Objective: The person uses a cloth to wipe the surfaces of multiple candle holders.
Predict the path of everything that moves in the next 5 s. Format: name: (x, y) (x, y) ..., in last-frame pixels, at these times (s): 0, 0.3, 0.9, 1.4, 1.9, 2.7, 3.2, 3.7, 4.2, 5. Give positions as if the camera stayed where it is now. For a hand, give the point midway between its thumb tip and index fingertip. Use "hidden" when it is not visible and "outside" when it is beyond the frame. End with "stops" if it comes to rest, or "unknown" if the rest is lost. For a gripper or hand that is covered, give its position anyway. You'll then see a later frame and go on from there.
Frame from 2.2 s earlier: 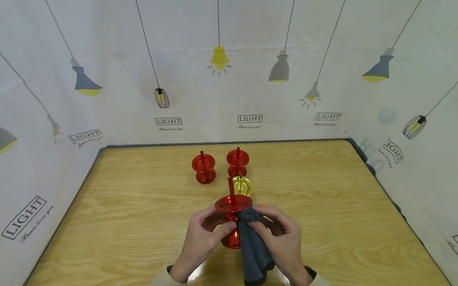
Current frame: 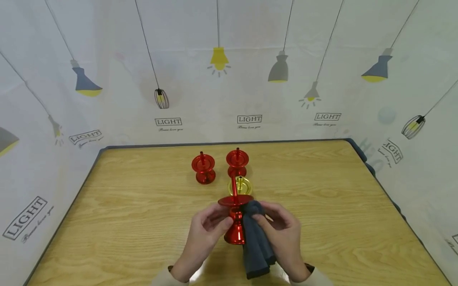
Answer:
red metallic candle holder: (236, 213) (235, 215) (234, 215) (235, 216) (232, 216) (232, 216) (234, 215) (227, 220) (203, 199) hidden
dark blue-gray cloth: (258, 240) (253, 244) (254, 244) (259, 242) (255, 242) (251, 245) (255, 241) (252, 244) (283, 230) hidden
left hand: (236, 209) (238, 209) (239, 209) (235, 209) (235, 208) (236, 209) (234, 209) (230, 213) (206, 196) unknown
right hand: (254, 206) (252, 211) (253, 210) (254, 205) (252, 207) (250, 212) (252, 208) (253, 209) (286, 200) unknown

